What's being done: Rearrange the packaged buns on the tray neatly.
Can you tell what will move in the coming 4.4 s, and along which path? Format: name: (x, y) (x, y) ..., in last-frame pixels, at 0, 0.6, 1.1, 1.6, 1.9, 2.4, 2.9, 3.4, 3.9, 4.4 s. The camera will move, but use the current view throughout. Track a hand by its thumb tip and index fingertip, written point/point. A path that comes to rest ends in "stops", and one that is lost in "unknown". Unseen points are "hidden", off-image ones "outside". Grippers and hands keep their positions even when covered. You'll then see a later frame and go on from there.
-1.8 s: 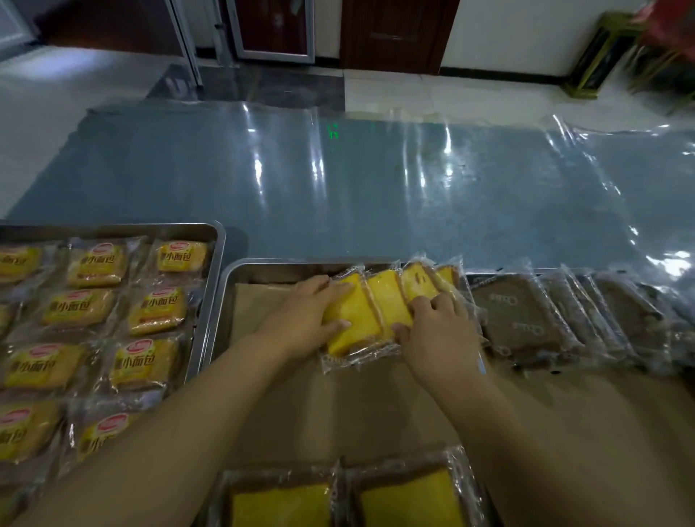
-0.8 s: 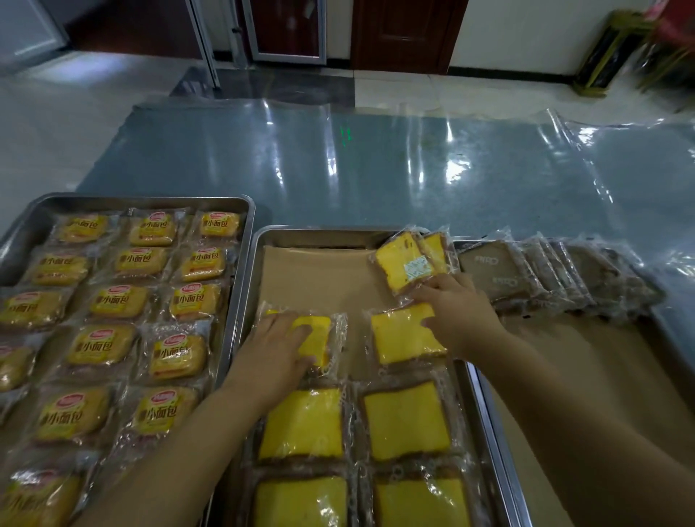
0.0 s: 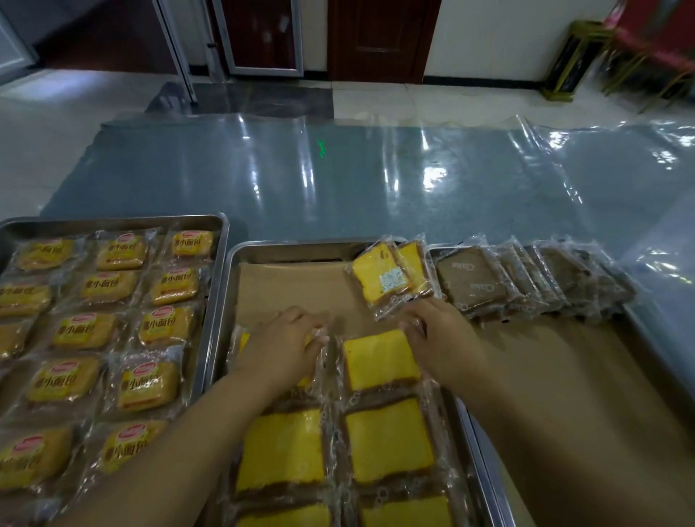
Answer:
packaged yellow bread slice: (277, 359) (281, 367) (281, 367) (281, 367) (281, 367) (281, 367) (281, 367) (284, 363) (280, 342) (279, 336)
packaged yellow bread slice: (381, 360) (381, 359) (381, 359) (381, 359) (381, 359) (381, 359) (381, 359) (372, 360) (374, 333) (376, 329)
packaged yellow bread slice with label: (380, 274) (375, 274) (342, 279) (297, 290) (297, 289) (277, 284) (280, 274) stops
packaged yellow bread slice: (413, 266) (408, 268) (401, 274) (383, 262) (365, 273) (370, 285) (372, 275) stops
left hand: (327, 333)/(324, 317) (373, 280)/(348, 246) (323, 273)/(321, 255) (276, 300)/(289, 294) (301, 309)/(311, 293) (281, 307)/(293, 287) (297, 301)/(303, 282) (292, 335)/(295, 310) (296, 355)/(296, 333) (296, 367)/(293, 344)
right hand: (405, 321)/(400, 308) (421, 277)/(425, 277) (416, 267)/(418, 260) (404, 257)/(393, 249) (388, 262)/(377, 252) (371, 279)/(366, 259) (356, 298)/(359, 280) (370, 350)/(370, 328) (364, 352)/(364, 330) (379, 373)/(378, 346)

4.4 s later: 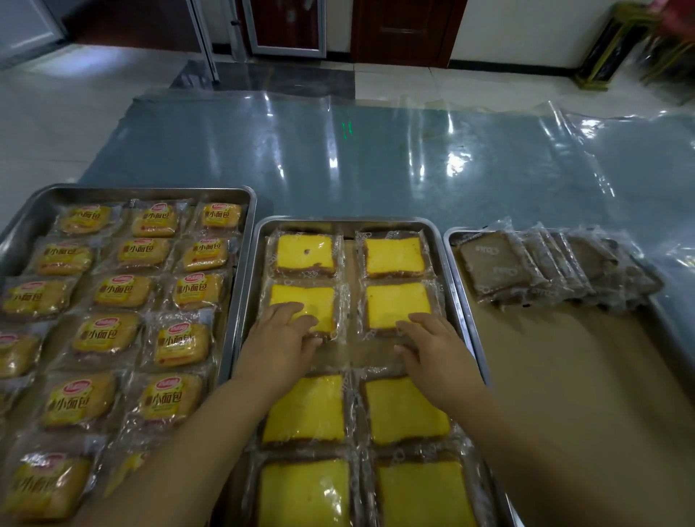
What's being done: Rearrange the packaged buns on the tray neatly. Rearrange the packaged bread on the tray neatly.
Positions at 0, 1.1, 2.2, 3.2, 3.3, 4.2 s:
packaged yellow bread slice: (305, 410) (308, 383) (305, 386) (285, 384) stops
packaged yellow bread slice: (405, 410) (400, 385) (403, 387) (418, 395) stops
left hand: (319, 336)/(317, 315) (322, 373)/(311, 330) (343, 474)/(335, 424) (465, 429)/(453, 410) (500, 411)/(486, 396) (497, 257)/(485, 218)
right hand: (400, 347)/(399, 321) (392, 361)/(399, 321) (408, 462)/(409, 424) (553, 419)/(543, 405) (578, 395)/(566, 380) (549, 283)/(547, 272)

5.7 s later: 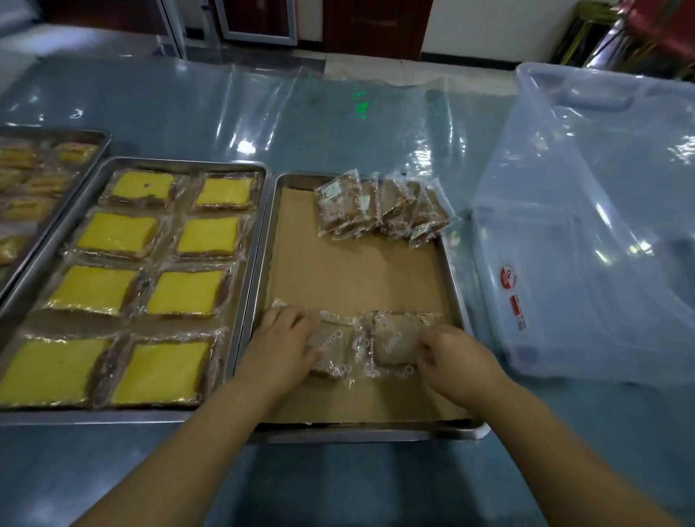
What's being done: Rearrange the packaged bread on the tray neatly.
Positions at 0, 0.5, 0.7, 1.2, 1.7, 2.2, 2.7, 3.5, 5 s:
packaged brown bread slice: (321, 344) (314, 379) (313, 387) (304, 392) (304, 392) (304, 392) (304, 392) (304, 392) hidden
packaged brown bread slice: (403, 340) (401, 377) (399, 381) (425, 407) stops
packaged brown bread slice: (338, 202) (338, 202) (338, 202) (338, 202) (343, 205) (332, 206) (318, 280) (312, 304) (310, 300)
packaged brown bread slice: (366, 205) (366, 205) (366, 205) (366, 205) (365, 202) (363, 205) (391, 274) (405, 306) (409, 303)
packaged brown bread slice: (393, 199) (393, 199) (393, 199) (393, 199) (393, 199) (393, 199) (393, 199) (393, 199) (328, 244)
packaged brown bread slice: hidden hidden hidden hidden hidden hidden (401, 209) (401, 209) (382, 200)
left hand: (322, 342)/(319, 307) (324, 386)/(312, 342) (324, 397)/(308, 351) (323, 271)/(316, 258) (322, 200)/(361, 176) (315, 198)/(326, 185) (301, 294)/(314, 276) (326, 319)/(331, 303) (314, 254)/(332, 241)
right hand: (419, 351)/(414, 348) (404, 389)/(397, 347) (408, 395)/(398, 352) (381, 254)/(386, 242) (367, 209)/(374, 203) (378, 213)/(376, 200) (433, 287)/(414, 282) (397, 324)/(388, 304) (416, 214)/(406, 201)

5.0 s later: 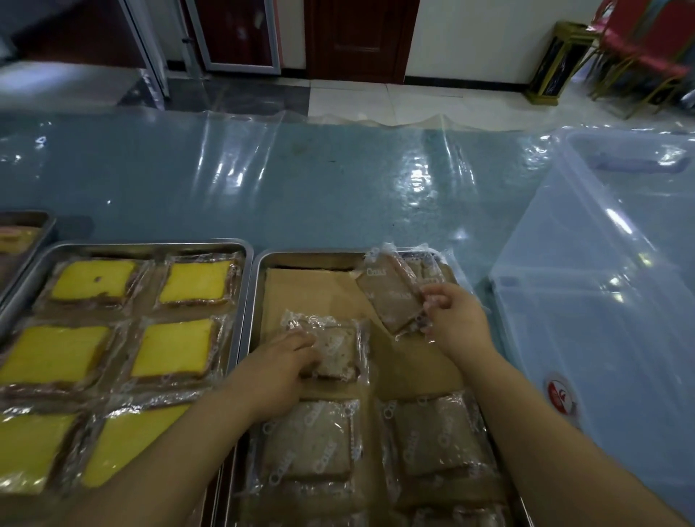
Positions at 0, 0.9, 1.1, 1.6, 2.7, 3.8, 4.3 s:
packaged brown bread slice: (326, 350) (316, 365) stops
packaged brown bread slice: (390, 290) (320, 292) (309, 288) stops
packaged brown bread slice: (426, 272) (410, 288) (410, 292) (395, 306) (403, 369) stops
packaged brown bread slice: (443, 274) (443, 274) (443, 274) (443, 274) (420, 290) (399, 286) (400, 288)
left hand: (309, 369)/(330, 346) (335, 344)/(328, 300) (329, 343)/(318, 296) (342, 334)/(323, 291) (339, 325)/(340, 301) (322, 321)/(330, 299) (326, 363)/(326, 332)
right hand: (433, 307)/(419, 290) (402, 302)/(397, 282) (433, 306)/(442, 284) (440, 317)/(422, 301) (454, 289)/(446, 277) (373, 313)/(381, 283) (385, 364)/(387, 341)

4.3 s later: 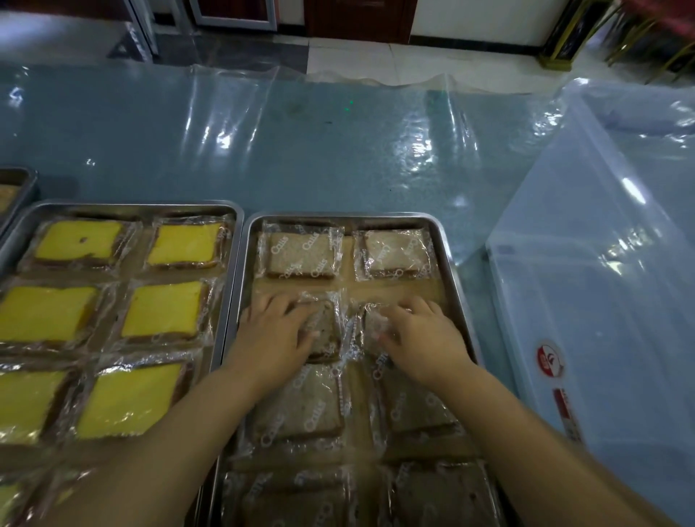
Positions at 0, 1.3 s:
left hand: (317, 326)/(318, 296) (323, 420)/(314, 374)
right hand: (377, 328)/(379, 307) (398, 407)/(398, 373)

